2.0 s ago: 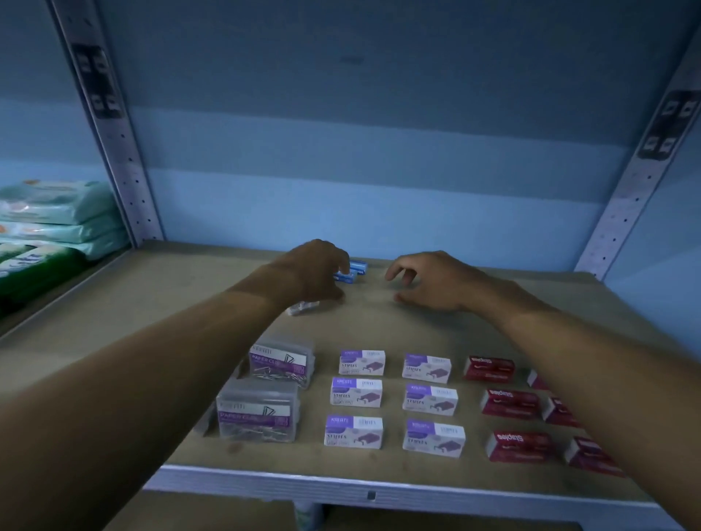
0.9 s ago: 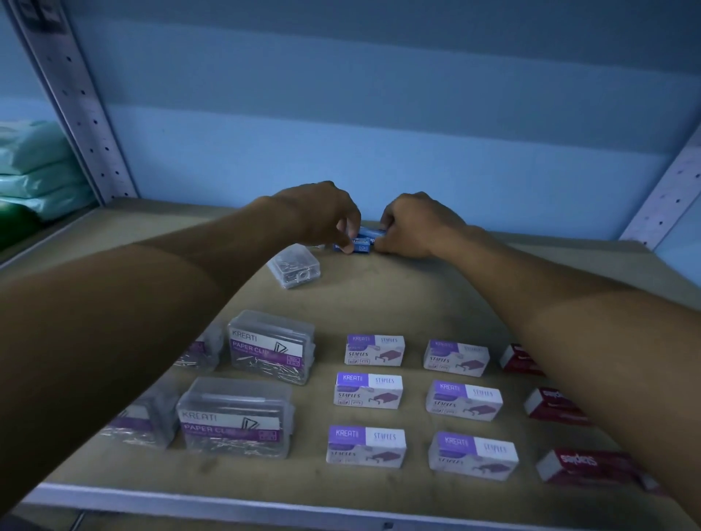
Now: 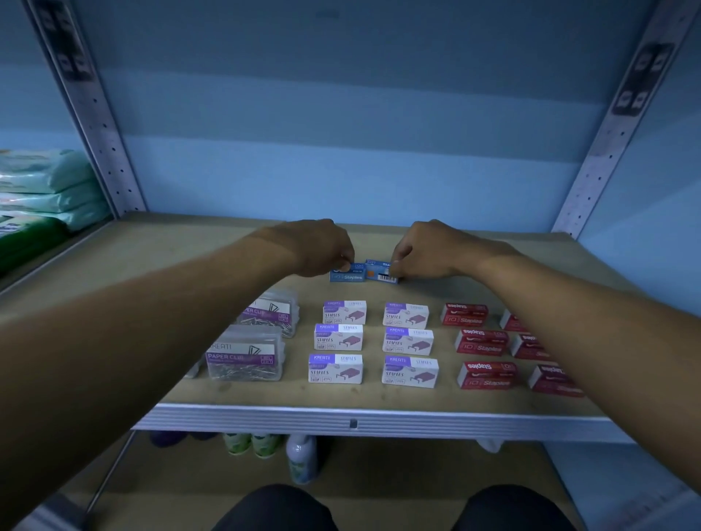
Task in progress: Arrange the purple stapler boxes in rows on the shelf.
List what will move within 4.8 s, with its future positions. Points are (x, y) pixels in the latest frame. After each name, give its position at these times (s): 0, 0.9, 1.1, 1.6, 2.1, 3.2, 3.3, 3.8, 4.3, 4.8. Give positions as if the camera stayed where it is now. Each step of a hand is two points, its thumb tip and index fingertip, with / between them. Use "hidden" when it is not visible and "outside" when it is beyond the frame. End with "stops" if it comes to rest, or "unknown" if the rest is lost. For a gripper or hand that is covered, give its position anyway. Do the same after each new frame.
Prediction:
blue staples box: (348, 274) (346, 275) (354, 274) (392, 265) (518, 274) (590, 331) (593, 330) (585, 329) (585, 329) hidden
blue staples box: (381, 272) (377, 285) (384, 281) (444, 267) (585, 284) (640, 335) (640, 335) (651, 338) hidden hidden
left hand: (346, 260)/(350, 262) (345, 258)/(351, 261) (352, 268)/(360, 260) (394, 257)/(400, 250) (525, 270)/(528, 259) (600, 333)/(602, 315) (601, 330)/(601, 314) (536, 275)/(519, 271) (348, 260)/(341, 250) (287, 264)/(285, 240)
right hand: (389, 268)/(396, 277) (381, 295)/(373, 275) (384, 293)/(379, 278) (444, 273)/(440, 264) (580, 289)/(570, 277) (634, 336)/(627, 327) (636, 335)/(627, 325) (595, 291)/(580, 293) (431, 271)/(421, 265) (330, 269)/(323, 238)

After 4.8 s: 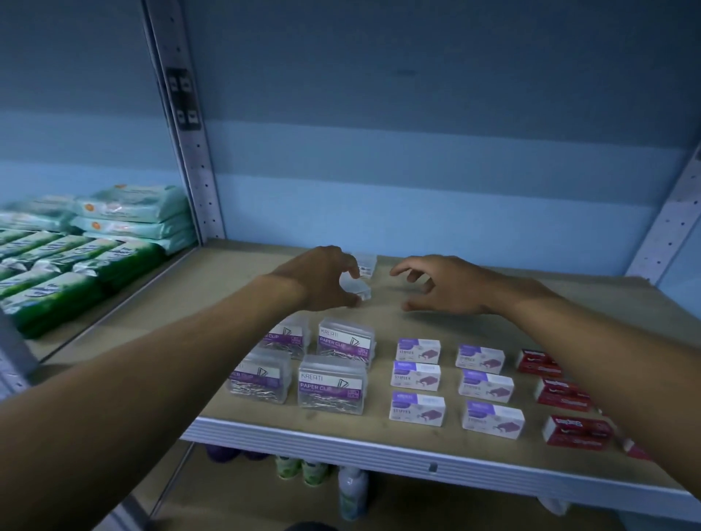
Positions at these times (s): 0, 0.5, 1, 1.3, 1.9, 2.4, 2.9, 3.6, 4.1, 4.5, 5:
clear paper clip box: (356, 287) (348, 284) (347, 280) (347, 281) (360, 284) (377, 311) (377, 314) (375, 313) (374, 314) (375, 314) (368, 309)
clear paper clip box: (365, 265) (365, 265) (363, 263) (364, 261) (393, 279) (442, 308) (450, 311) (463, 299) (461, 309) (460, 315) (452, 308)
left hand: (360, 298)/(357, 274) (348, 294)/(343, 267) (351, 295)/(346, 262) (351, 295)/(346, 265) (372, 294)/(361, 271) (408, 298)/(354, 292) (417, 291)/(358, 296) (379, 303)/(387, 290) (379, 303)/(386, 289) (380, 306)/(387, 290) (374, 302)/(379, 284)
right hand: (400, 305)/(392, 274) (377, 290)/(371, 257) (363, 279)/(358, 250) (364, 273)/(359, 255) (389, 279)/(387, 276) (431, 293)/(441, 295) (448, 314)/(442, 290) (466, 301)/(451, 297) (458, 316)/(442, 301) (452, 315)/(444, 302) (453, 303)/(443, 294)

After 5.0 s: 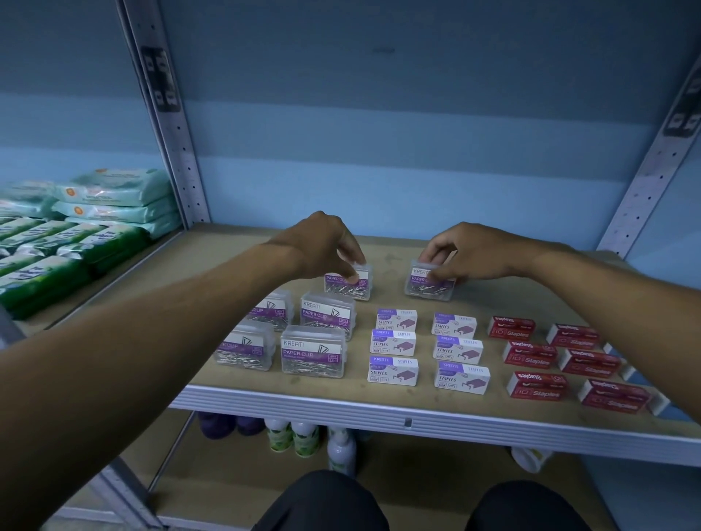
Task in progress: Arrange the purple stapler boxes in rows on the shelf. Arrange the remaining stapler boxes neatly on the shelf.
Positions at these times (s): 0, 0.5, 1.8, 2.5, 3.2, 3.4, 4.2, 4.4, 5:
clear paper clip box: (347, 281) (288, 269) hidden (344, 291) hidden hidden hidden hidden hidden
clear paper clip box: (430, 281) (373, 275) (338, 292) stops
left hand: (355, 276)/(360, 260) (303, 265)/(311, 246) (361, 281)/(363, 262) (626, 348)/(628, 312) outside outside outside outside (680, 377)/(693, 355)
right hand: (430, 276)/(421, 268) (372, 267)/(365, 259) (383, 287)/(378, 258) (650, 371)/(641, 321) outside outside outside outside outside

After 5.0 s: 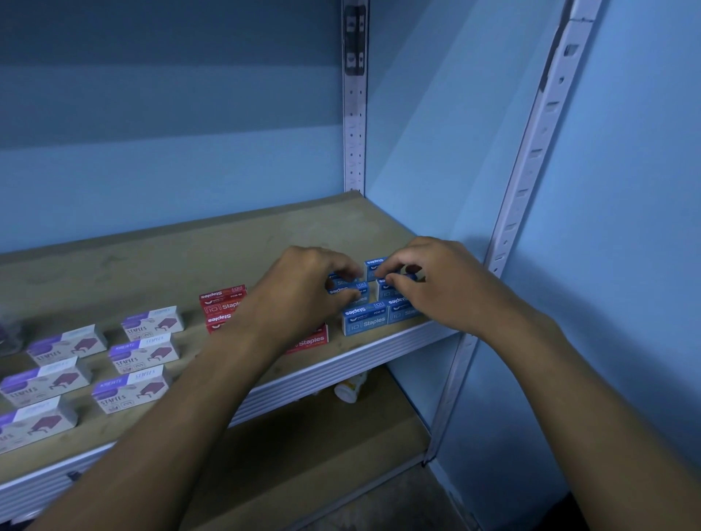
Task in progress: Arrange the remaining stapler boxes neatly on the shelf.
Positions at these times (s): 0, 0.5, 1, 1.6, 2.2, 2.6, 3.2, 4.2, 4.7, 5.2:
blue staples box: (346, 274) (346, 274) (346, 274) (346, 274) (346, 274) (346, 274) (346, 275) (361, 287) (366, 295) (362, 296)
blue staples box: (377, 268) (377, 268) (377, 268) (377, 268) (377, 268) (377, 268) (380, 269) (395, 281) (393, 290) (398, 288)
blue staples box: (353, 291) (355, 291) (368, 296) (366, 304) stops
blue staples box: (389, 288) (387, 288) (396, 293) (401, 295) stops
left hand: (358, 294)/(365, 271) (358, 290)/(368, 270) (368, 298)/(379, 282) (392, 320)/(379, 286) (382, 317)/(378, 292) (388, 289)/(371, 259) (349, 270)/(352, 247) (356, 283)/(369, 272) (356, 287)/(372, 279) (394, 307)/(376, 270)
right hand: (386, 273)/(374, 275) (392, 277)/(376, 274) (398, 287)/(378, 282) (405, 313)/(383, 286) (404, 308)/(382, 287) (419, 270)/(392, 257) (384, 264)/(364, 256) (393, 277)/(374, 272) (397, 276)/(375, 281) (402, 315)/(379, 273)

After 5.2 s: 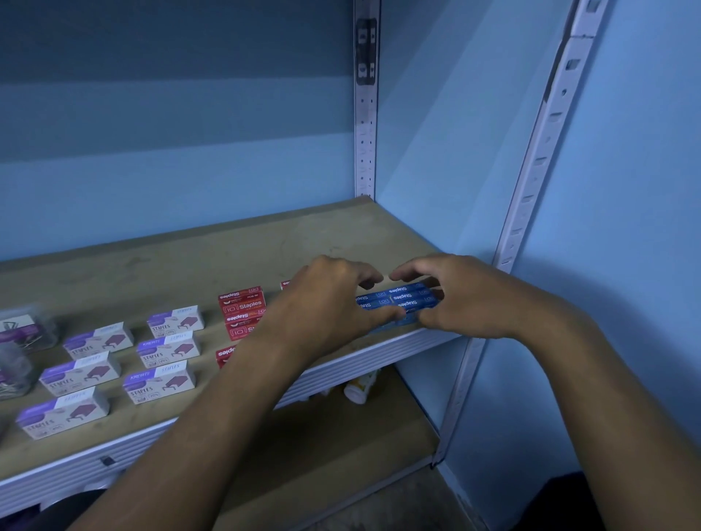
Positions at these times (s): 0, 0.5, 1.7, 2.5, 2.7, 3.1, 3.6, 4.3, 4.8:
red staples box: (243, 325) (243, 325) (253, 323) (249, 324) (248, 329) (252, 337) (251, 338) (263, 338) (252, 343)
red staples box: hidden hidden (301, 314) (301, 312) (302, 316) (307, 323) stops
red staples box: (225, 356) (225, 356) (225, 356) (225, 356) (225, 356) (225, 356) (240, 358) (258, 356) (264, 355)
red staples box: hidden hidden (316, 336) (316, 336) (316, 336) (316, 336) (311, 339) (302, 343) (313, 341)
left hand: (403, 308)/(386, 272) (395, 316)/(387, 286) (257, 311)/(264, 295) (249, 313)/(265, 297) (250, 318)/(267, 299) (249, 322)/(270, 313) (259, 356)/(272, 319) (279, 352)/(281, 320) (282, 325)/(272, 295)
right hand: (411, 316)/(388, 276) (413, 315)/(389, 288) (301, 301)/(282, 295) (303, 302)/(283, 295) (305, 305)/(283, 300) (306, 309)/(285, 313) (311, 341)/(292, 314) (305, 340)/(283, 322) (294, 320)/(287, 291)

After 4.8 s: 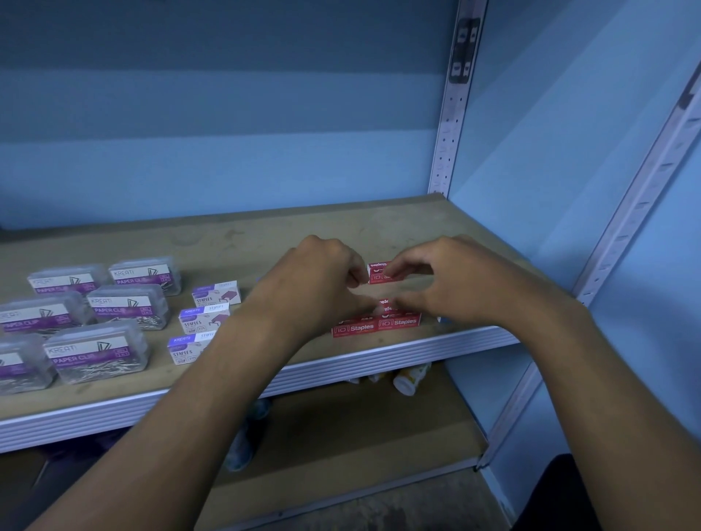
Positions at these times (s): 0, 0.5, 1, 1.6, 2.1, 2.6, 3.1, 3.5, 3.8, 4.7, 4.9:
red staples box: (343, 275) (343, 275) (346, 276) (355, 282) (359, 294) (360, 300) (359, 301) (357, 300) (358, 300) (335, 303) hidden
red staples box: (382, 273) (382, 273) (383, 273) (385, 279) (388, 292) (387, 298) (393, 296) (392, 296) (391, 297) hidden hidden
red staples box: (399, 321) (399, 321) (399, 321) (399, 321) (399, 321) (399, 321) (396, 323) (388, 323) stops
left hand: (379, 300)/(368, 273) (355, 284)/(352, 252) (335, 267)/(353, 261) (349, 268)/(366, 265) (355, 280)/(372, 274) (356, 289)/(373, 284) (372, 313)/(366, 289) (370, 329)/(369, 295) (369, 323)/(369, 293) (243, 290)/(254, 283) (224, 305)/(239, 291)
right hand: (389, 297)/(381, 271) (390, 269)/(376, 242) (392, 267)/(372, 265) (385, 273)/(372, 270) (387, 283)/(373, 279) (388, 286)/(370, 288) (375, 306)/(364, 280) (387, 326)/(367, 288) (386, 323)/(368, 292) (317, 283)/(292, 274) (297, 288)/(273, 280)

